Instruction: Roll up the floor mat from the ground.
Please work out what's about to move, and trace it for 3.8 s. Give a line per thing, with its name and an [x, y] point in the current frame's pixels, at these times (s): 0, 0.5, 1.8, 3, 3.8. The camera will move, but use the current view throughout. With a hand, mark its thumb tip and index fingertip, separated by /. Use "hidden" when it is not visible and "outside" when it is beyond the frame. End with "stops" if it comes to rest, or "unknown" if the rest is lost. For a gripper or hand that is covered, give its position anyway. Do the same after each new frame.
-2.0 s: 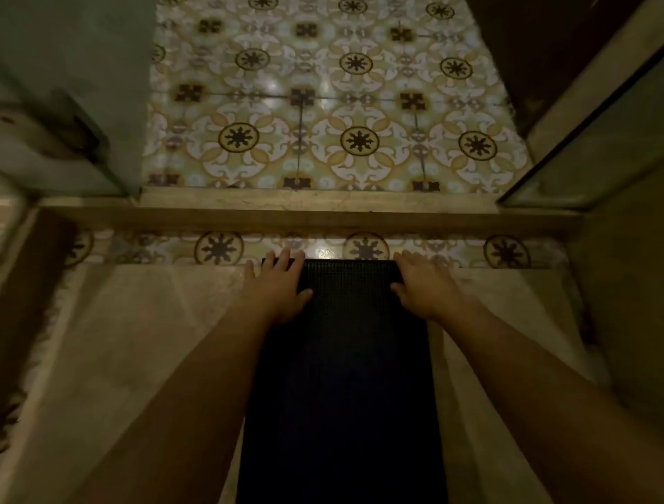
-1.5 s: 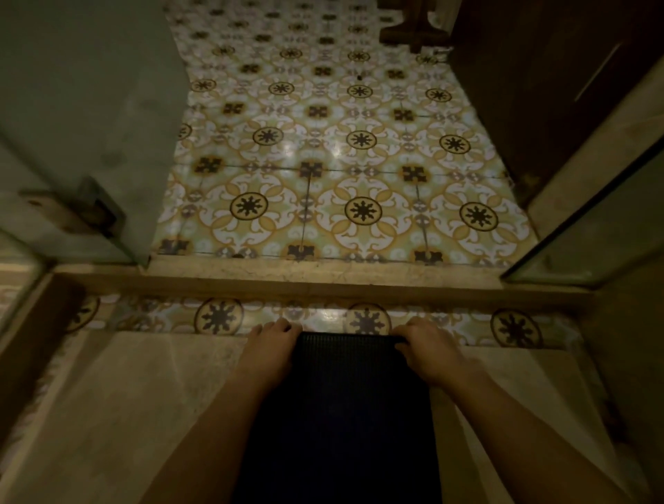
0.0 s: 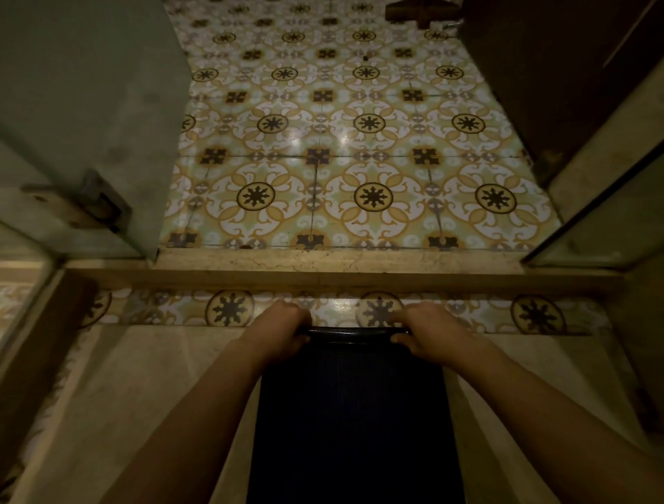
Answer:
black textured floor mat: [355, 419] [355, 432] [355, 480] [355, 500] outside
left hand: [308, 334]/[309, 329] [304, 364]/[314, 330] [304, 366]/[311, 348] [298, 388]/[308, 375] [299, 391]/[309, 382]
right hand: [390, 337]/[390, 326] [406, 361]/[396, 340] [413, 369]/[397, 351] [420, 385]/[407, 371] [422, 389]/[409, 377]

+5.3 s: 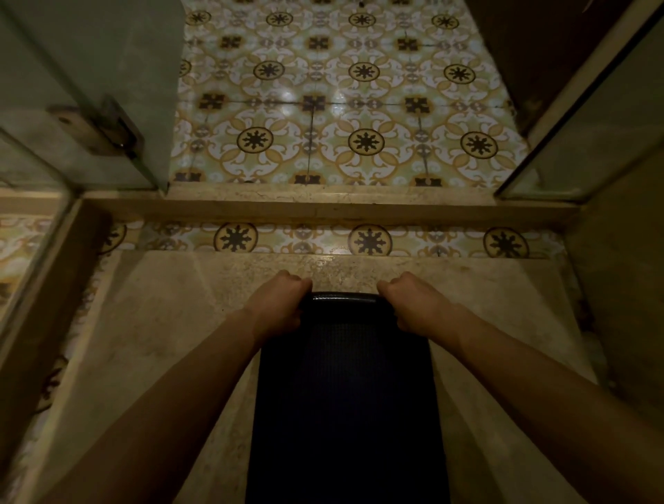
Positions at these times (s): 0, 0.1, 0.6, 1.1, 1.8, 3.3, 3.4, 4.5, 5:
black textured floor mat: [347, 398] [346, 400] [346, 404] [346, 405] [347, 408] [348, 415] [348, 415] [348, 374] [349, 374]
left hand: [300, 305]/[306, 295] [300, 306]/[305, 297] [302, 316]/[307, 308] [307, 323]/[310, 314] [308, 338]/[312, 321] [304, 349]/[313, 329] [303, 346]/[315, 325] [302, 321]/[312, 300] [305, 322]/[315, 299]
right hand: [397, 310]/[388, 294] [396, 302]/[384, 292] [399, 313]/[386, 301] [401, 333]/[388, 313] [399, 337]/[391, 320] [405, 347]/[394, 329] [404, 347]/[394, 329] [401, 317]/[389, 300] [407, 319]/[394, 305]

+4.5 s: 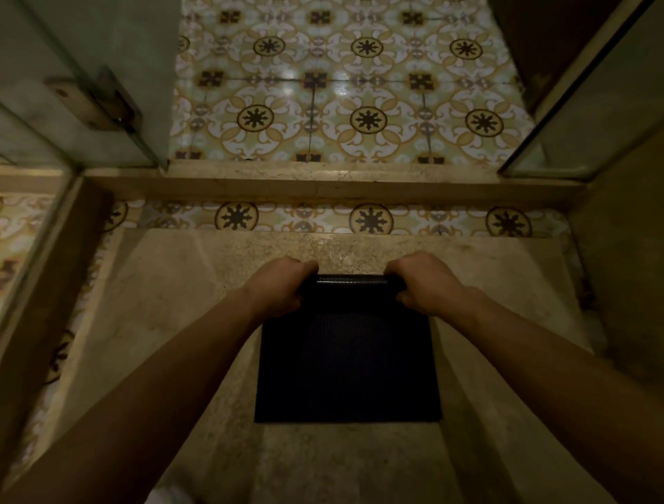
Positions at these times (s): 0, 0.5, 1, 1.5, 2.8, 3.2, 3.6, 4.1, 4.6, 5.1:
black textured floor mat: [348, 348] [348, 348] [348, 352] [348, 354] [352, 325] [352, 329] [352, 332] [352, 338] [354, 347] [357, 355]
left hand: [302, 296]/[312, 276] [305, 297]/[315, 275] [304, 306]/[314, 286] [300, 315]/[313, 294] [302, 302]/[313, 275] [302, 308]/[308, 283] [300, 314]/[307, 288] [305, 323]/[312, 304] [305, 357]/[315, 316] [310, 372]/[314, 332]
right hand: [401, 293]/[389, 277] [406, 295]/[394, 282] [408, 307]/[399, 299] [406, 313]/[397, 298] [414, 301]/[407, 276] [417, 300]/[409, 287] [415, 308]/[408, 294] [415, 323]/[403, 296] [410, 348]/[392, 313] [412, 364]/[402, 329]

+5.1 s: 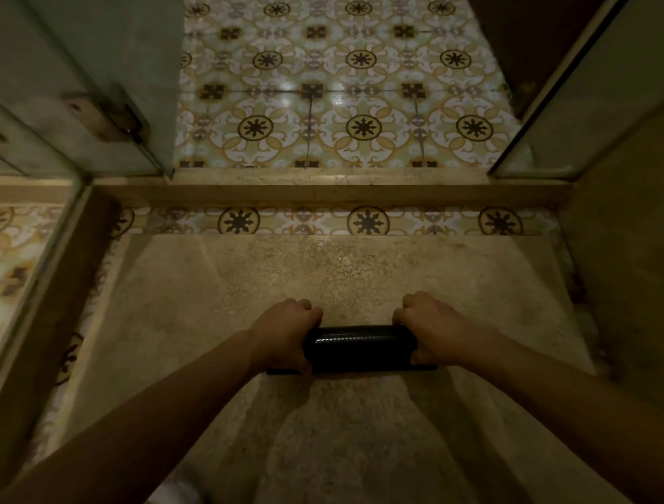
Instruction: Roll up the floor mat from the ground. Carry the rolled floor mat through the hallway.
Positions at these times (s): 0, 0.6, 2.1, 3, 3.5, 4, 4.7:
black textured floor mat: [357, 349] [351, 330] hidden hidden outside outside outside
left hand: [311, 366]/[315, 328] [295, 363]/[296, 322] unknown
right hand: [409, 357]/[399, 324] [414, 343]/[406, 308] unknown

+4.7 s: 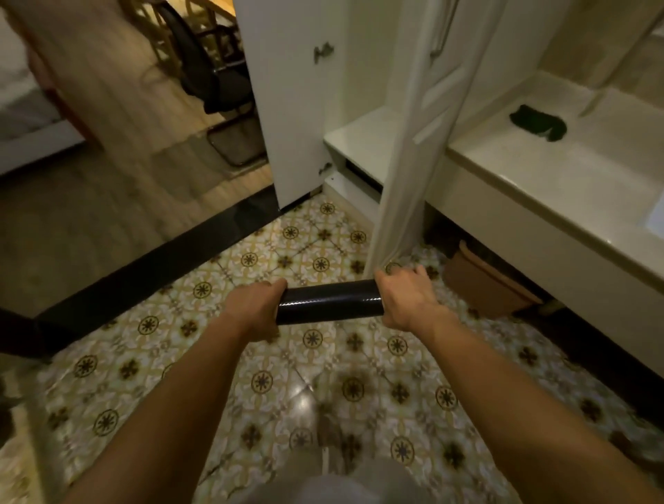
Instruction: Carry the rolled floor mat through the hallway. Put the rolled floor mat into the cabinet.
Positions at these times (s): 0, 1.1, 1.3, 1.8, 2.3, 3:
black textured floor mat: [330, 301] [292, 109] [296, 90] [333, 34] [379, 30] [407, 104]
left hand: [279, 328]/[287, 296] [262, 122]/[270, 98] [266, 84]/[275, 71] [300, 23]/[310, 13] [348, 15]/[352, 20] [391, 90]/[393, 94]
right hand: [383, 312]/[379, 281] [330, 122]/[326, 106] [341, 115]/[336, 96] [358, 57]/[367, 47] [412, 37]/[416, 44] [427, 110]/[427, 117]

